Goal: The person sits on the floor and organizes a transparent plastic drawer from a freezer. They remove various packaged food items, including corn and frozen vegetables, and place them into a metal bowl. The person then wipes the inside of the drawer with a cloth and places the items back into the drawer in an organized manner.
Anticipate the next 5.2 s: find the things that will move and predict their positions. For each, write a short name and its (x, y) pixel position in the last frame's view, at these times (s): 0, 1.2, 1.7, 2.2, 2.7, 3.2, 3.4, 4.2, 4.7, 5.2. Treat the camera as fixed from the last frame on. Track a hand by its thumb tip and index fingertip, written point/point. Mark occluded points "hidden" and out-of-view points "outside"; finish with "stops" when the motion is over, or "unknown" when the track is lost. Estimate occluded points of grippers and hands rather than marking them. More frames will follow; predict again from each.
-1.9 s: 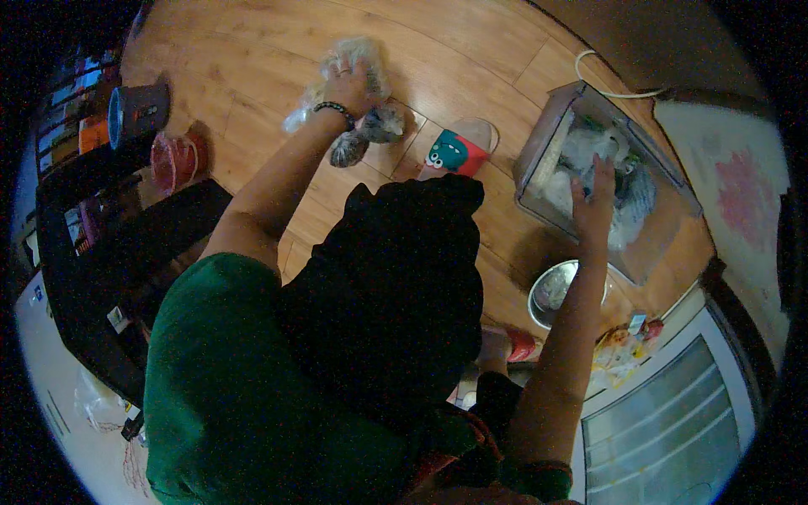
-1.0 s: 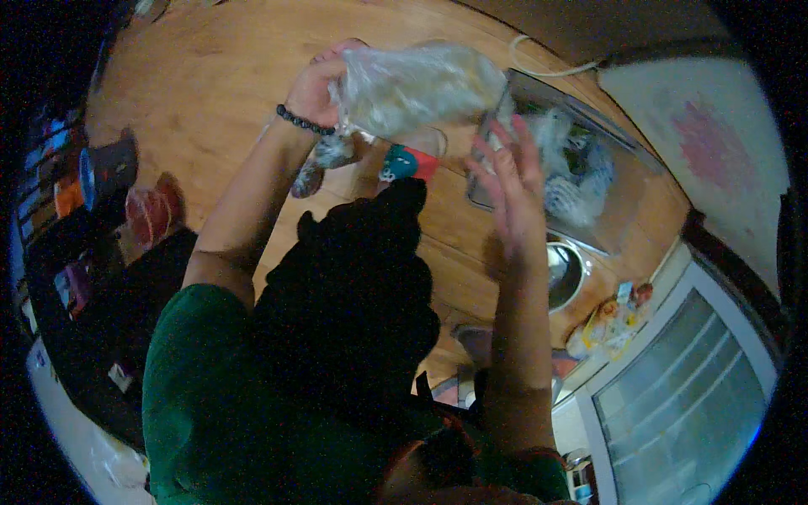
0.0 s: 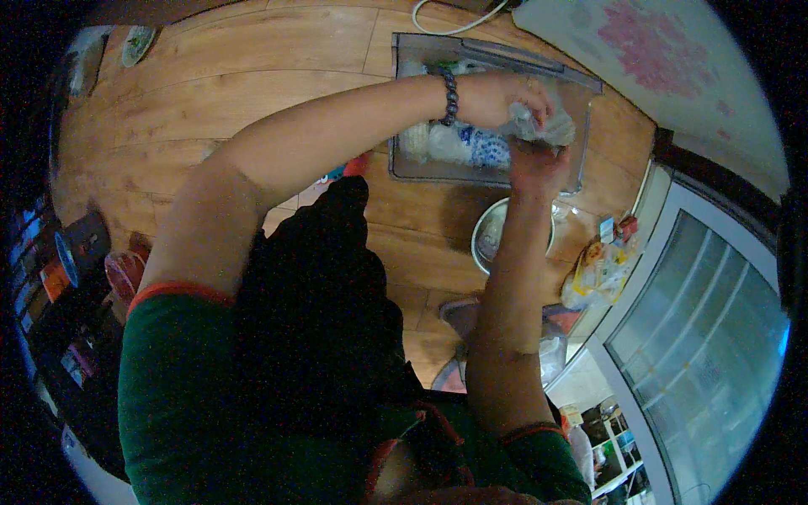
clear bag of pale food chunks: (540, 116) (530, 104) stops
small bag of dark green vegetables: hidden (259, 154) (434, 117) (434, 104) stops
small bag of yellowish food: (212, 165) (212, 165) (212, 165) (212, 161) (211, 157) (386, 92) (417, 101) (425, 116) (469, 120) (495, 95)
left hand: (506, 111)/(540, 126) (269, 164)/(254, 139) (378, 124)/(381, 73) (229, 153)/(216, 135) (198, 159)/(198, 161) (329, 94)/(356, 77) (365, 101)/(388, 85) (408, 127)/(406, 97) (426, 145)/(438, 84) (348, 126)/(354, 104)
right hand: (568, 137)/(552, 113) (494, 158)/(497, 141) (468, 96)/(462, 91) (444, 110)/(463, 84) (473, 112)/(489, 92) (411, 122)/(416, 86) (422, 129)/(451, 86) (442, 130)/(455, 102) (468, 133)/(499, 99) (490, 124)/(509, 100)

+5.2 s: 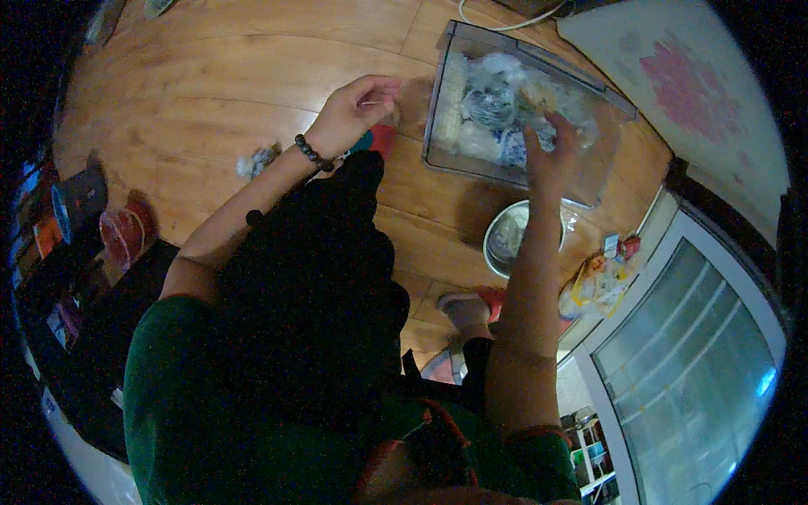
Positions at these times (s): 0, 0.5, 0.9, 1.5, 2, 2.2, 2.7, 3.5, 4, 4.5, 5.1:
small bag of yellowish food: (539, 104) (532, 121) (524, 113) (533, 122) (528, 121) (572, 121) hidden hidden (526, 83) stops
small bag of dark brown food: (259, 160) (259, 160) (259, 160) (259, 160) (259, 160) (259, 160) (261, 161) (494, 91) (486, 75) (480, 68) (477, 66)
left hand: (390, 105)/(398, 84) (388, 109)/(395, 100) (389, 116)/(398, 107) (394, 115)/(403, 107) (386, 114)/(395, 105) (310, 97)/(314, 90) (283, 171)/(249, 146) (485, 132)/(503, 61) (439, 91)/(463, 64) (447, 96)/(464, 79) (419, 95)/(436, 79)
right hand: (528, 130)/(551, 111) (517, 146)/(525, 137) (503, 131)/(547, 109) (550, 150)/(546, 124) (547, 149)/(554, 124) (566, 141)/(596, 120) (515, 125)/(529, 90) (512, 118)/(516, 95) (482, 130)/(487, 121) (435, 136)/(453, 129) (442, 121)/(446, 117)

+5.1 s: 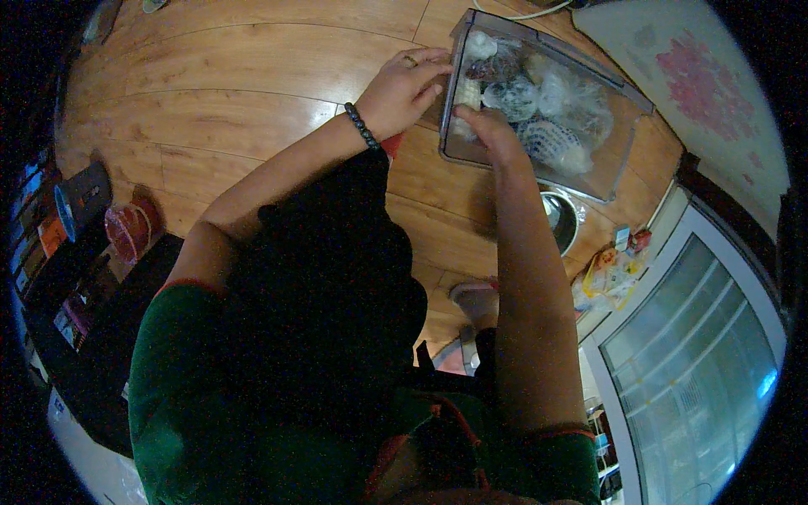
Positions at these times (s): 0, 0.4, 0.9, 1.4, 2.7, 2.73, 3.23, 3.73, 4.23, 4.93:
small bag of yellowish food: (540, 73) (540, 73) (541, 70) (535, 94) (495, 106) (494, 106) (498, 101) hidden hidden (504, 87)
wrapped corn cob: (467, 104) (478, 114) (609, 166) (593, 161) (517, 145) stops
white bag with blue print: (548, 143) (548, 143) (548, 143) (548, 143) (546, 125) (544, 125) (538, 117) (549, 117) (556, 121) (556, 121)
left hand: (436, 85)/(453, 69) (438, 69)/(458, 54) (505, 108)/(543, 95) (520, 97)/(540, 77) (479, 115)/(495, 110) (479, 114)/(495, 110) (482, 106)/(489, 102) (515, 109)/(537, 91) (511, 112)/(535, 92) (497, 113)/(537, 99)
right hand: (457, 111)/(460, 107) (470, 125)/(480, 135) (623, 210)/(614, 192) (603, 217)/(608, 186) (558, 133)/(563, 114) (557, 133)/(563, 114) (546, 114)/(567, 108) (558, 126)/(570, 112) (629, 244)/(652, 249) (609, 265)/(615, 261)

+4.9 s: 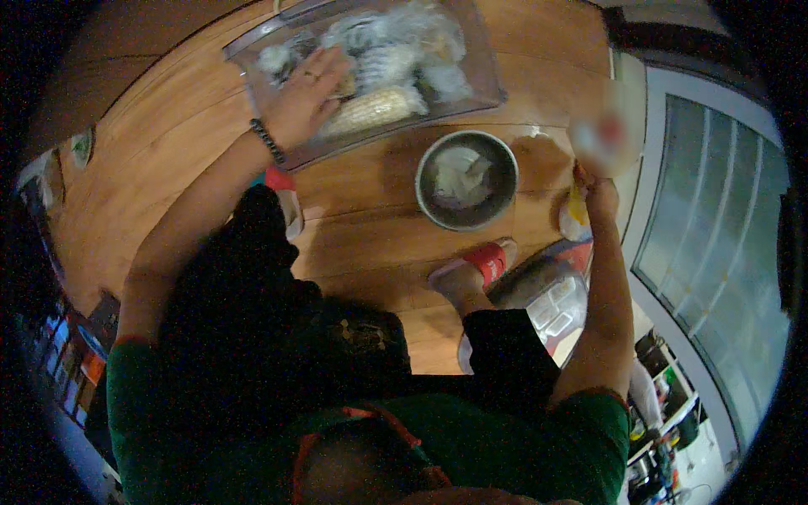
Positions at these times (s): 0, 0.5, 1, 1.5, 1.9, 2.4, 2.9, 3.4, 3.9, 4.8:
yellow bag of tart shells: (582, 189) (429, 52) (412, 68) (414, 73) (413, 68) (442, 74) (442, 74) hidden hidden (420, 62)
large translucent bag of white food: (573, 221) (573, 221) (573, 221) (573, 221) (573, 221) (583, 211) (582, 226) (373, 88) (326, 87) (291, 58)
white bag with blue print: (385, 66) (385, 66) (382, 61) (382, 48) (356, 51) stops
left hand: (332, 99)/(351, 60) (357, 99)/(374, 68) (390, 88)/(405, 43) (375, 76)/(360, 38) (384, 99)/(406, 58) (336, 121)/(357, 71) (329, 113)/(355, 82) (390, 101)/(403, 65) (322, 76)/(321, 61) (322, 85)/(331, 30)
right hand: (587, 175)/(593, 167) (494, 73)/(474, 50) (447, 93)/(424, 78) (437, 87)/(415, 80) (425, 92)/(408, 79) (590, 208)/(606, 219) (603, 221)/(604, 209) (453, 96)/(464, 53) (369, 80)/(389, 44) (421, 79)/(426, 55)

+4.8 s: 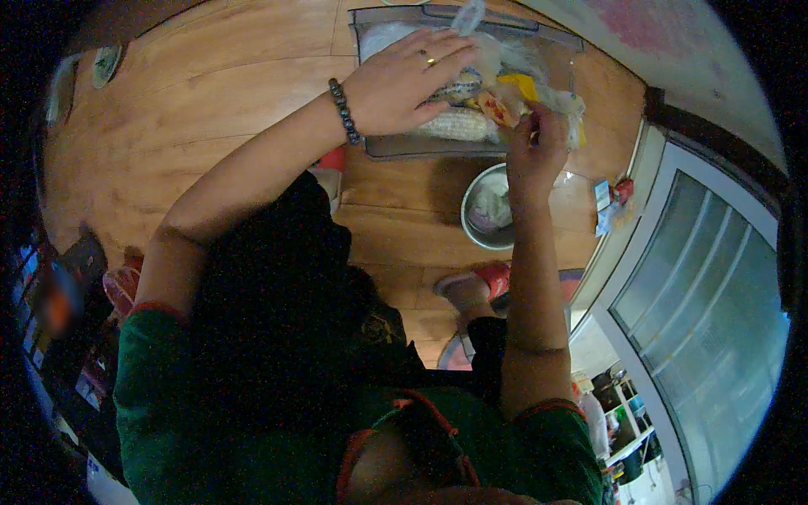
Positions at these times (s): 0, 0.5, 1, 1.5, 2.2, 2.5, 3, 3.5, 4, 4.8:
yellow bag of tart shells: (524, 104) (543, 105) (557, 114) stops
clear packet of yellow food: (632, 215) (632, 215) (632, 215) (627, 209) (646, 220) (619, 139) (538, 55) (525, 67) stops
blue and white ice pack: (605, 220) (605, 220) (605, 220) (605, 220) (605, 220) (605, 220) (605, 220) (620, 223) (604, 218) (592, 223)
left hand: (434, 87)/(472, 46) (436, 112)/(469, 91) (436, 91)/(475, 64) (424, 126)/(476, 106) (448, 129)/(492, 111) (468, 103)/(502, 81) (484, 87)/(518, 59) (489, 99)/(525, 84) (483, 88)/(523, 79) (441, 132)/(464, 114)
right hand: (516, 116)/(528, 98) (482, 109)/(489, 81) (590, 175)/(601, 167) (613, 209)/(625, 225) (624, 221)/(630, 217) (596, 185)/(615, 157) (485, 69)/(518, 55) (604, 195)/(611, 192) (581, 223)/(588, 224) (575, 224)/(588, 226)

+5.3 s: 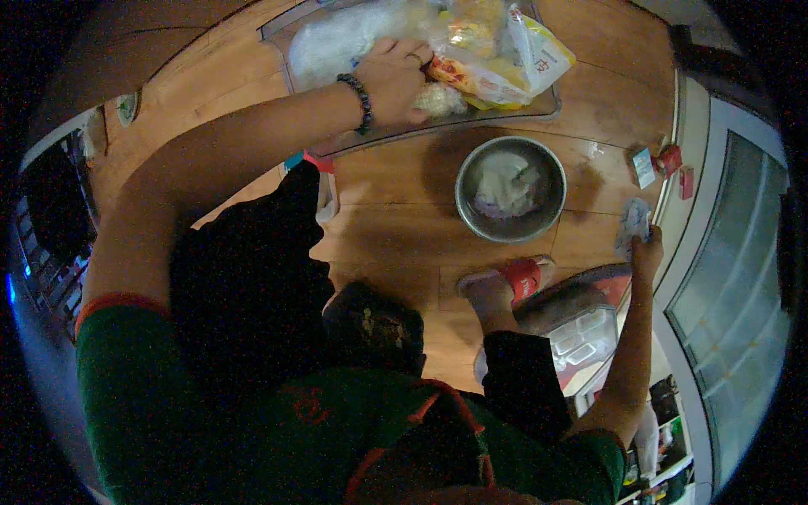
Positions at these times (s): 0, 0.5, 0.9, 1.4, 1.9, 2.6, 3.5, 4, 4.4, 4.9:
wrapped corn cob: (433, 100) (433, 100) (413, 110) (426, 111) (410, 115) (375, 132) (387, 129) (380, 125) (403, 110) (403, 110)
blue and white ice pack: (635, 223) (499, 97) (472, 68) (496, 59) (475, 49) (336, 103) (343, 99) (362, 93) stops
left hand: (424, 109)/(412, 82) (425, 95)/(419, 81) (368, 138)/(370, 128) (408, 136)/(386, 116) (376, 146)/(364, 120) (328, 178)/(335, 159) (335, 146)/(344, 131) (339, 134)/(349, 115) (337, 136)/(337, 121) (357, 144)/(387, 125)
right hand: (637, 239)/(644, 226) (530, 126)/(531, 87) (494, 91)/(497, 62) (508, 81)/(515, 50) (483, 74)/(496, 41) (367, 91)/(351, 80) (366, 89)/(352, 82) (383, 101)/(366, 85) (614, 127)/(622, 125) (654, 152)/(665, 163)

